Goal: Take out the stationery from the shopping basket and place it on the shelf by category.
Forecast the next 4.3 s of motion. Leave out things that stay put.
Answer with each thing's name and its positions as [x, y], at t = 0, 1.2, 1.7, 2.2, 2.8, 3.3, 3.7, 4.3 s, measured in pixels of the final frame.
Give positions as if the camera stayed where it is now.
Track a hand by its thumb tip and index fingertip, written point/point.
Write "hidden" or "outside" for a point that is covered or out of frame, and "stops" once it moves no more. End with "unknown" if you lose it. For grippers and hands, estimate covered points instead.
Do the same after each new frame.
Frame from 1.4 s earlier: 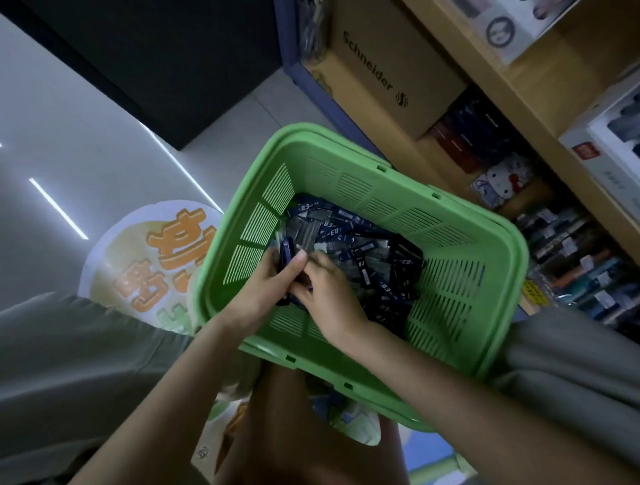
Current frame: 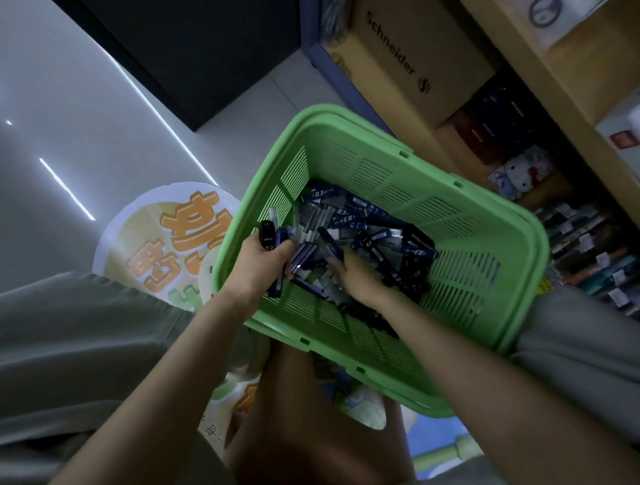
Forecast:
navy pencil lead case: [331, 245] outside hidden hidden hidden hidden hidden hidden
purple-label pencil lead case: [299, 258] [639, 312] hidden hidden hidden hidden hidden hidden
blue pencil lead case: [275, 283] [542, 361] hidden hidden hidden hidden hidden hidden
black pencil lead case: [267, 236] [532, 266] hidden hidden hidden hidden hidden hidden
left hand: [295, 239]/[287, 250] outside/[628, 292] unknown
right hand: [331, 257]/[333, 255] outside unknown

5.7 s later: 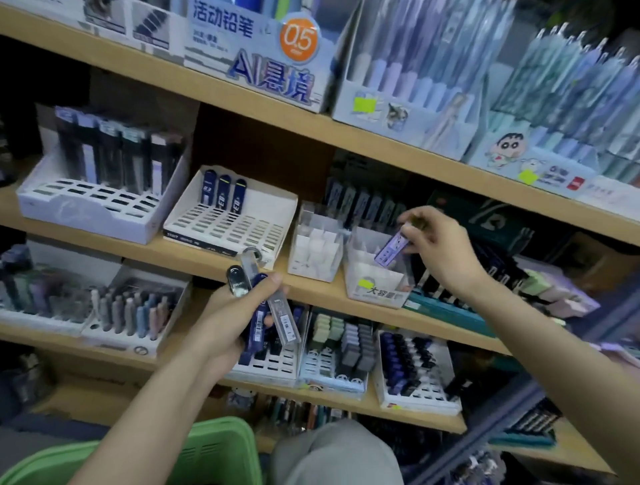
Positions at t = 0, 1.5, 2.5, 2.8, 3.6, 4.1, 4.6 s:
clear pencil lead case: [283, 318] [330, 325] [324, 319] [319, 319] [325, 319] [326, 316] [322, 207]
blue pencil lead case: [257, 326] [301, 331] [299, 326] [296, 325] [301, 325] [299, 326] [261, 319]
black pencil lead case: [238, 282] [285, 292] [281, 290] [277, 290] [282, 290] [279, 285] [236, 279]
left hand: [283, 274]/[284, 280] [327, 285]/[332, 296] [320, 281]/[322, 285] [314, 281]/[318, 286] [320, 280]/[322, 286] [315, 270]/[320, 280] [273, 263]/[280, 271]
right hand: [405, 223]/[399, 222] [386, 237]/[377, 228] [403, 233]/[393, 232] [401, 233]/[391, 226] [391, 219]/[387, 212] [314, 310]/[308, 279] [328, 198]/[336, 191]

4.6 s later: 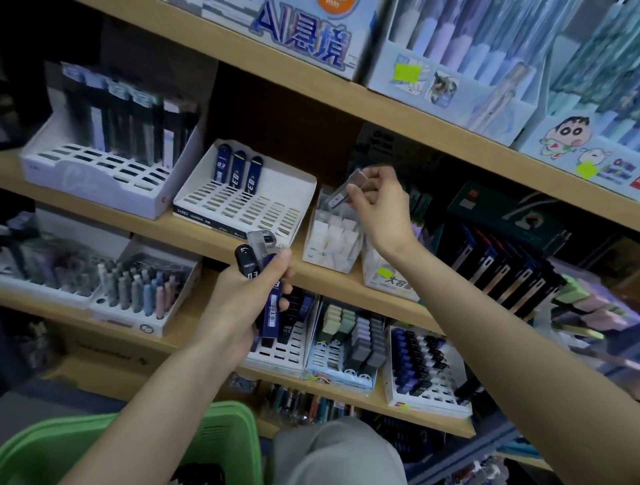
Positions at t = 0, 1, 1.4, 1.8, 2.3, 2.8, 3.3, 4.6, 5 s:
clear pencil lead case: [344, 191] [324, 209] [320, 208] [322, 207] [325, 199] [325, 199] hidden hidden hidden
blue pencil lead case: [271, 308] [270, 309] [272, 311] [273, 311] [269, 295] [261, 265] [282, 172] [262, 175] [262, 180]
clear pencil lead case: hidden hidden hidden hidden hidden hidden [153, 241] [154, 268] [154, 270]
black pencil lead case: [247, 263] [249, 265] [252, 266] [253, 266] [233, 261] [230, 293] [145, 276] [138, 290] [138, 289]
left hand: [288, 248]/[294, 258] [289, 253]/[292, 261] [293, 255]/[294, 265] [295, 253]/[297, 263] [265, 234]/[286, 250] [241, 240]/[265, 266] [173, 229]/[192, 251] [166, 247]/[176, 271] [165, 248]/[178, 269]
right hand: [350, 181]/[359, 174] [330, 198]/[329, 193] [326, 201]/[323, 196] [330, 205]/[331, 195] [284, 225]/[290, 233] [259, 284]/[256, 278] [270, 167]/[274, 168] [250, 172]/[254, 150] [252, 156]/[258, 155]

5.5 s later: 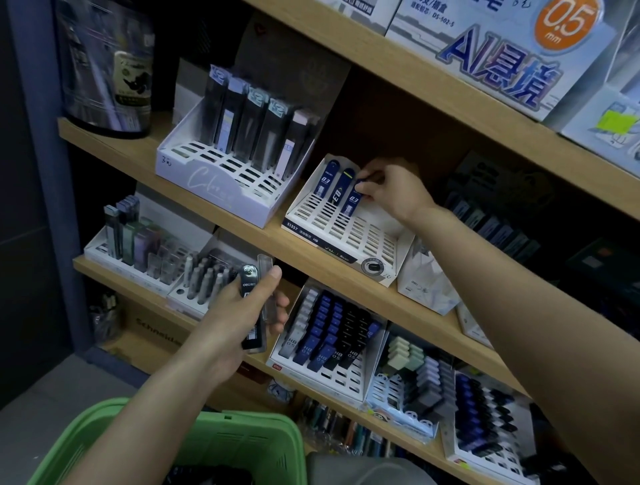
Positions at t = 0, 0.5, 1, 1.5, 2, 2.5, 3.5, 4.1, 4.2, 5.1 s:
clear pencil lead case: [267, 285] [278, 294] [306, 278] [394, 311] [447, 232] [430, 237] [471, 245] hidden hidden hidden
black pencil lead case: [251, 305] [253, 311] [253, 310] [336, 295] [365, 321] [377, 317] [404, 296] [379, 201] [376, 200] [373, 201]
clear pencil lead case: hidden hidden hidden hidden [362, 369] [367, 365] [366, 304] [279, 303] [277, 299] [285, 308]
left hand: [282, 265]/[286, 286] [288, 272]/[297, 287] [299, 284]/[301, 288] [374, 291]/[368, 284] [385, 297]/[386, 315] [399, 291]/[394, 316] [398, 301]/[395, 291] [290, 273]/[302, 281] [288, 273]/[300, 277] [293, 276]/[301, 289]
right hand: [356, 182]/[354, 177] [342, 186]/[341, 168] [328, 266]/[323, 262] [381, 311]/[386, 267] [456, 222]/[463, 213] [432, 234]/[432, 231] [414, 296]/[407, 282] [383, 189]/[382, 189] [380, 187]/[379, 188] [371, 195]/[372, 186]

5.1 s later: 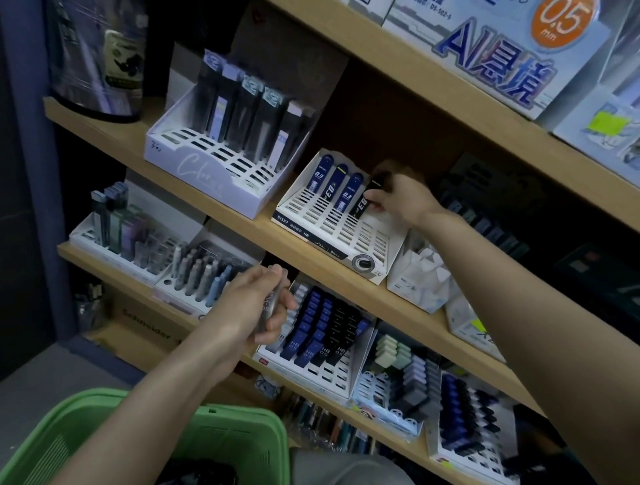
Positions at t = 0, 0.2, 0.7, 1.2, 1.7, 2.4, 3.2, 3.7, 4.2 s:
clear pencil lead case: [271, 300] [273, 300] [282, 300] [322, 308] [503, 243] [428, 243] [438, 241] hidden hidden
left hand: [281, 269]/[289, 282] [285, 270]/[293, 284] [294, 282]/[312, 279] [314, 317]/[309, 318] [439, 268]/[453, 244] [434, 299]/[451, 270] [374, 310]/[369, 290] outside outside
right hand: [364, 192]/[366, 182] [376, 181]/[372, 171] [376, 188]/[379, 166] [330, 313]/[327, 297] [511, 239]/[518, 235] [426, 232]/[421, 224] [434, 268]/[436, 255] outside/[219, 464] outside

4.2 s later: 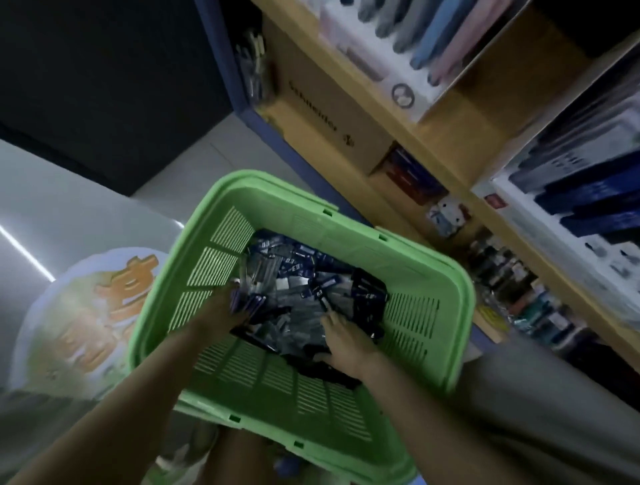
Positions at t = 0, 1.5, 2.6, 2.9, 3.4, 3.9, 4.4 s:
bunch of clear and purple lead cases: [250, 295] [280, 299] [255, 302] [249, 306] [240, 302] [317, 308] [453, 291]
black pencil lead case: hidden hidden hidden hidden [305, 285] [396, 333] outside
left hand: [245, 318]/[235, 291] [295, 290]/[302, 302] [278, 309]/[263, 300] [269, 317]/[262, 317] [270, 301]/[259, 322] [378, 322]/[356, 304] outside/[576, 291]
right hand: [314, 353]/[319, 315] [298, 291]/[294, 292] [304, 366]/[317, 331] [311, 341]/[318, 327] [292, 299]/[289, 305] [374, 349]/[364, 361] outside/[579, 385]

